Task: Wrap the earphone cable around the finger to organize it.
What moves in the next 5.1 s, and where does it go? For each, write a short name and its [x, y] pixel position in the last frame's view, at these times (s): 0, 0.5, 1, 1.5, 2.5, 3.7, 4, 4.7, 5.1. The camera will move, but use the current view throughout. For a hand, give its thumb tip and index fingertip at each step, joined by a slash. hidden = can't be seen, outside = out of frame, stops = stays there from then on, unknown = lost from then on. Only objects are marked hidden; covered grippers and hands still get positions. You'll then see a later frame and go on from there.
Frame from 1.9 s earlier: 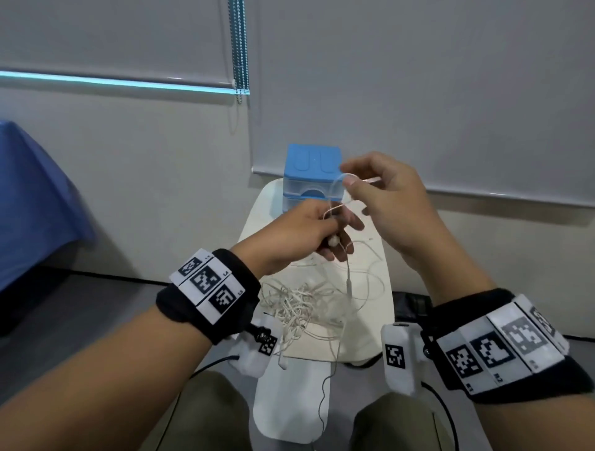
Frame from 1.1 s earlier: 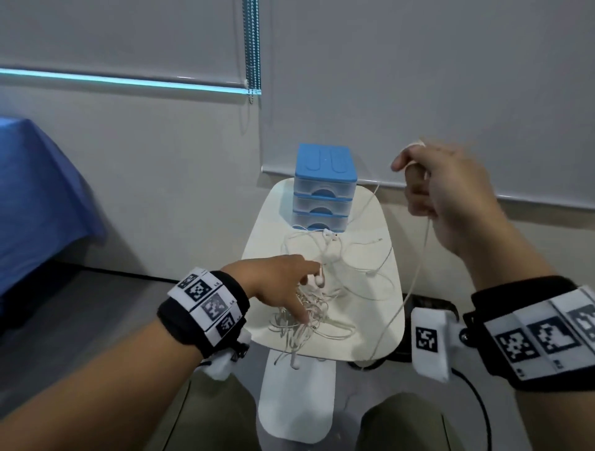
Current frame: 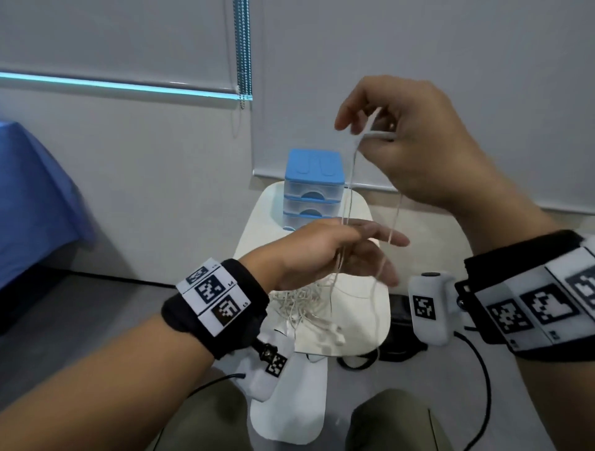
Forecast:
single white earphone cable: [363, 209] [334, 227] [294, 212] [317, 187] [308, 223] [299, 230] stops
tangled bundle of white earphones: [302, 305] [302, 305] [302, 305] [302, 305] [302, 305] [304, 295] [292, 299] [284, 249] [280, 246]
left hand: [371, 228]/[394, 246] [316, 219]/[330, 253] [313, 155]/[325, 182] [325, 129]/[348, 147] [277, 220]/[283, 217] [310, 305]/[315, 280] [294, 291]/[300, 285] [283, 253]/[293, 239] [269, 254]/[282, 240]
right hand: [375, 144]/[342, 130] [441, 164]/[434, 166] [375, 248]/[372, 250] [370, 223]/[365, 182] [336, 232]/[339, 225] [320, 295]/[335, 303] [324, 325]/[332, 323] [303, 270]/[309, 275] [315, 251]/[315, 258]

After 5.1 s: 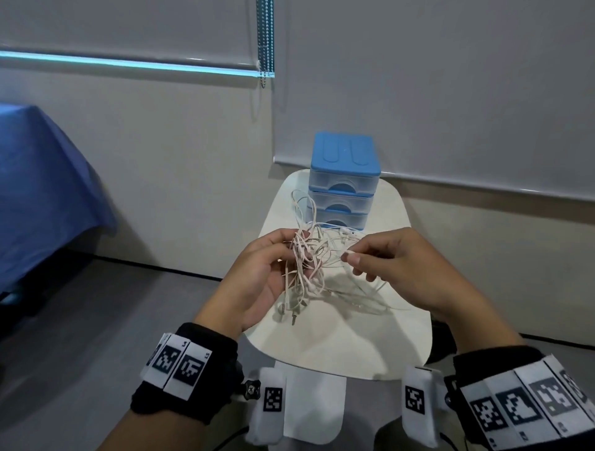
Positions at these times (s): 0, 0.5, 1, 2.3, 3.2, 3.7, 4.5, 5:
tangled bundle of white earphones: [310, 258] [306, 259] [315, 254] [355, 237] [340, 261] [332, 258] [322, 258] [318, 258]
left hand: [293, 257]/[308, 241] [289, 254]/[307, 235] [305, 239]/[321, 227] [286, 224]/[305, 215] [321, 236]/[331, 241] [313, 222]/[318, 233] [299, 216]/[312, 225] [298, 218]/[313, 227]
right hand: [348, 257]/[347, 266] [358, 271]/[350, 269] [346, 262]/[342, 257] [371, 228]/[366, 229] [360, 245]/[369, 253] [375, 246]/[375, 257] [381, 252]/[377, 262] [370, 250]/[362, 266]

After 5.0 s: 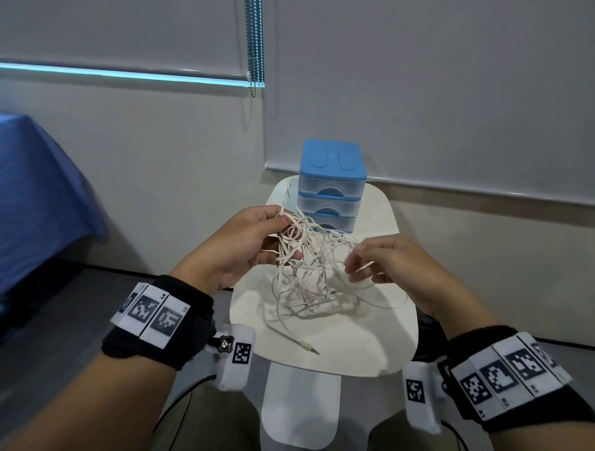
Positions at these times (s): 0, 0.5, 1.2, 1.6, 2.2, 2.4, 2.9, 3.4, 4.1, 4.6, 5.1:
tangled bundle of white earphones: [307, 259] [305, 261] [316, 263] [323, 261] [330, 256] [339, 259] [345, 262] [337, 257] [320, 252] [328, 242] [320, 242]
left hand: [287, 220]/[301, 230] [292, 225]/[306, 231] [315, 232]/[324, 239] [316, 262]/[330, 242] [315, 269]/[334, 243] [324, 262]/[338, 241] [319, 276]/[335, 243] [327, 264]/[335, 227] [317, 216]/[316, 195] [323, 214]/[321, 193] [318, 218]/[317, 197]
right hand: [356, 250]/[349, 266] [310, 257]/[312, 261] [317, 248]/[322, 255] [345, 207]/[347, 213] [380, 187]/[373, 195] [382, 186]/[373, 192] [381, 209]/[378, 213] [325, 257]/[338, 265] [359, 249]/[368, 260] [351, 239]/[360, 248] [322, 253]/[333, 266]

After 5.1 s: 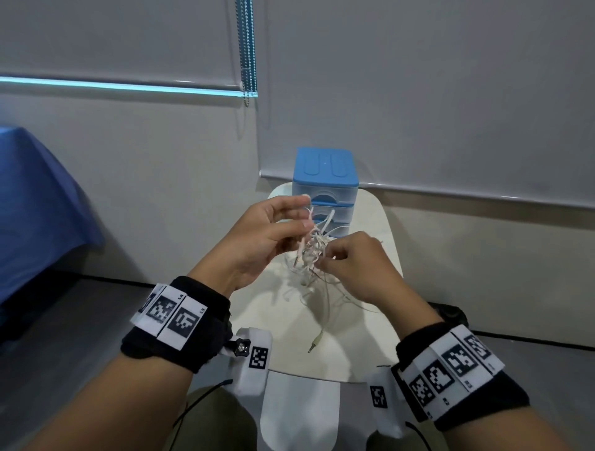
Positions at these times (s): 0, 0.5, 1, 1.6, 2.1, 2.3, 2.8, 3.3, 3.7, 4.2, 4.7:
tangled bundle of white earphones: [313, 249] [312, 269] [305, 279] [318, 275] [319, 276] [322, 276] [319, 312] [332, 292] [309, 269] [309, 263] [317, 266]
left hand: [310, 226]/[310, 205] [317, 253]/[318, 249] [319, 258]/[308, 264] [317, 240]/[323, 227] [324, 239]/[318, 223] [325, 234]/[322, 226] [323, 213]/[323, 207] [331, 284]/[331, 285] [306, 237]/[311, 251] [304, 243]/[319, 239] [318, 245]/[314, 233]
right hand: [316, 259]/[327, 272] [357, 196]/[367, 211] [338, 243]/[347, 257] [327, 242]/[328, 231] [329, 255]/[333, 242] [334, 254]/[337, 245] [326, 253]/[331, 253] [366, 142]/[355, 157] [386, 155]/[369, 143] [386, 231]/[346, 223] [338, 239]/[335, 239]

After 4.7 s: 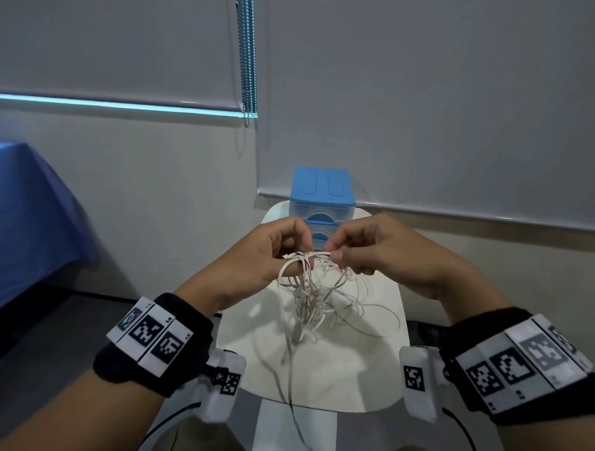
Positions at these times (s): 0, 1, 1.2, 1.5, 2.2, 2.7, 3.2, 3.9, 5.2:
tangled bundle of white earphones: [312, 286] [285, 309] [282, 309] [292, 306] [288, 315] [283, 320] [290, 325] [283, 323] [299, 295]
left hand: [313, 265]/[310, 253] [327, 235]/[293, 257] [334, 241]/[312, 267] [333, 233]/[313, 255] [303, 259]/[281, 273] [285, 264]/[289, 266] [288, 330]/[319, 299] [294, 283]/[276, 292] [296, 288]/[302, 273]
right hand: [334, 259]/[331, 259] [361, 246]/[378, 215] [333, 237]/[328, 241] [339, 225]/[348, 243] [444, 171]/[464, 192] [340, 285]/[344, 275] [316, 328]/[309, 334] [298, 384]/[318, 362] [314, 300]/[314, 278]

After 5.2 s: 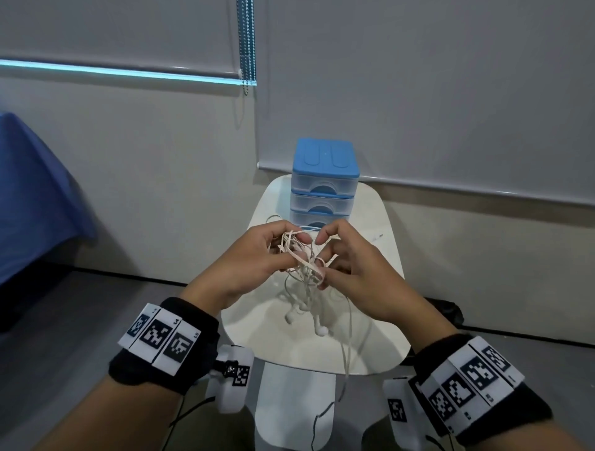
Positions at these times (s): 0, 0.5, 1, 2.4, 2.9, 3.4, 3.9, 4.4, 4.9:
tangled bundle of white earphones: [303, 265] [308, 272] [312, 272] [314, 267] [313, 256] [315, 253] [334, 235] [318, 260] [305, 277]
left hand: [300, 258]/[306, 243] [310, 255]/[308, 254] [313, 272]/[313, 257] [314, 235]/[314, 199] [313, 223]/[317, 199] [337, 219]/[323, 232] [344, 222]/[337, 211] [343, 251]/[346, 257] [339, 252]/[332, 271]
right hand: [318, 270]/[319, 247] [312, 251]/[317, 246] [335, 231]/[341, 237] [321, 249]/[324, 254] [328, 232]/[331, 247] [320, 226]/[331, 232] [340, 184]/[336, 187] [344, 187]/[352, 200] [362, 258]/[357, 234]

